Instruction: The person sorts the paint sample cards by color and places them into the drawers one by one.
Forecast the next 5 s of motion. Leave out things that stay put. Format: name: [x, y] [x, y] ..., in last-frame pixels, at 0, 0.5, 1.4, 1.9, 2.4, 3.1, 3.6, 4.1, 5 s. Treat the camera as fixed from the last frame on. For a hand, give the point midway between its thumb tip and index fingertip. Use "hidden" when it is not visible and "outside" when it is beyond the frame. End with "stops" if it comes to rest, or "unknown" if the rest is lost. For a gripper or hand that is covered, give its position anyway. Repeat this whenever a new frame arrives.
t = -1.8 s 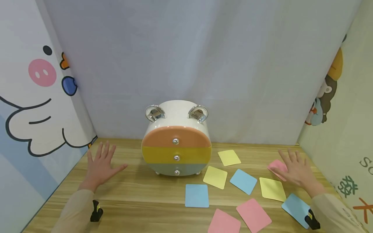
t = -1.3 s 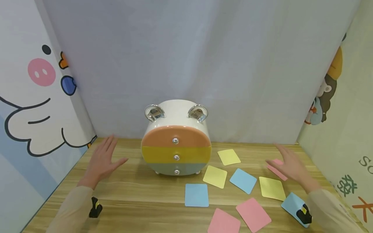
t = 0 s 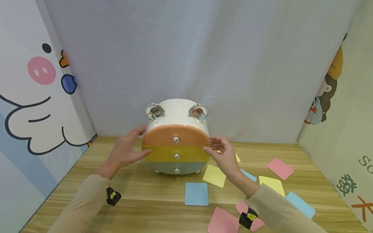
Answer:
orange drawer with silver knob: [176, 136] [176, 136] [175, 136] [175, 136] [176, 136] [175, 140] [174, 145] [174, 150] [173, 150]
left hand: [149, 138] [151, 133] [150, 130] stops
right hand: [203, 142] [184, 142] [173, 138] [172, 137] [173, 138] [171, 143] [170, 150] [169, 159] [173, 161]

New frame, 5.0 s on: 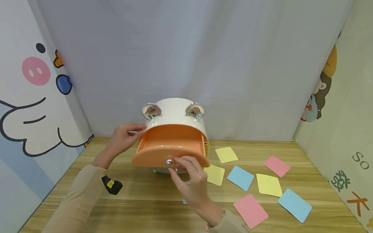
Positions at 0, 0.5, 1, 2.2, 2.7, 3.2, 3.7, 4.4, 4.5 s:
yellow paint sample card: [269, 185] [269, 185] [269, 185] [268, 185] [269, 183] [270, 177] [262, 157] [224, 130] [216, 129]
right hand: [171, 161] [196, 165] [238, 162] [262, 181] [263, 175] [266, 166] [259, 146] [226, 121] [218, 119]

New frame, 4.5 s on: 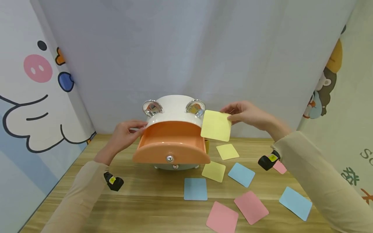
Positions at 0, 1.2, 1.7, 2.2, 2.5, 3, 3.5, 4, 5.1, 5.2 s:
yellow paint sample card: [216, 126] [168, 136] [164, 138] stops
right hand: [219, 116] [174, 129] [171, 135] [174, 134] [180, 130] [216, 118] [216, 156] [212, 168] [213, 164] [215, 163]

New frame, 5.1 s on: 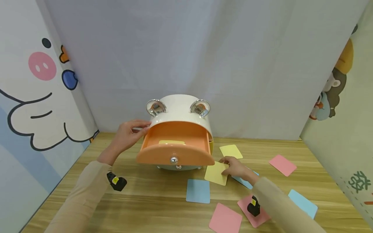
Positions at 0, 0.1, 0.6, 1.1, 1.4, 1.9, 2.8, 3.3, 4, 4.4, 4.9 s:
yellow paint sample card: [217, 173] [217, 173] [232, 155] [237, 125] [221, 125] [192, 135] [180, 140] stops
right hand: [216, 165] [218, 164] [233, 146] [239, 118] [224, 117] [196, 126] [184, 138] [191, 131] [233, 133] [231, 145] [230, 154]

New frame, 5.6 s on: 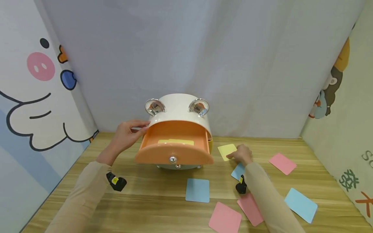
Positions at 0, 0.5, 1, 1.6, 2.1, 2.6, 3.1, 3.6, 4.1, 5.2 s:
yellow paint sample card: [228, 152] [228, 153] [234, 152] [240, 135] [230, 125] [205, 127] [188, 131] [186, 136] stops
right hand: [226, 154] [228, 150] [236, 146] [242, 130] [231, 117] [209, 117] [195, 123] [190, 132] [191, 126] [202, 151]

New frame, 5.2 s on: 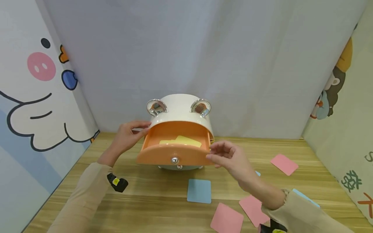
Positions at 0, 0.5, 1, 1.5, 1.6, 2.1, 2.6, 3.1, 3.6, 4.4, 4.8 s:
orange drawer with silver knob: [176, 148] [176, 148] [176, 147] [176, 144] [176, 142] [177, 136] [178, 132] stops
right hand: [204, 152] [181, 161] [174, 159] [175, 153] [176, 151] [177, 141] [177, 135] [183, 144] [181, 152] [177, 150] [177, 151]

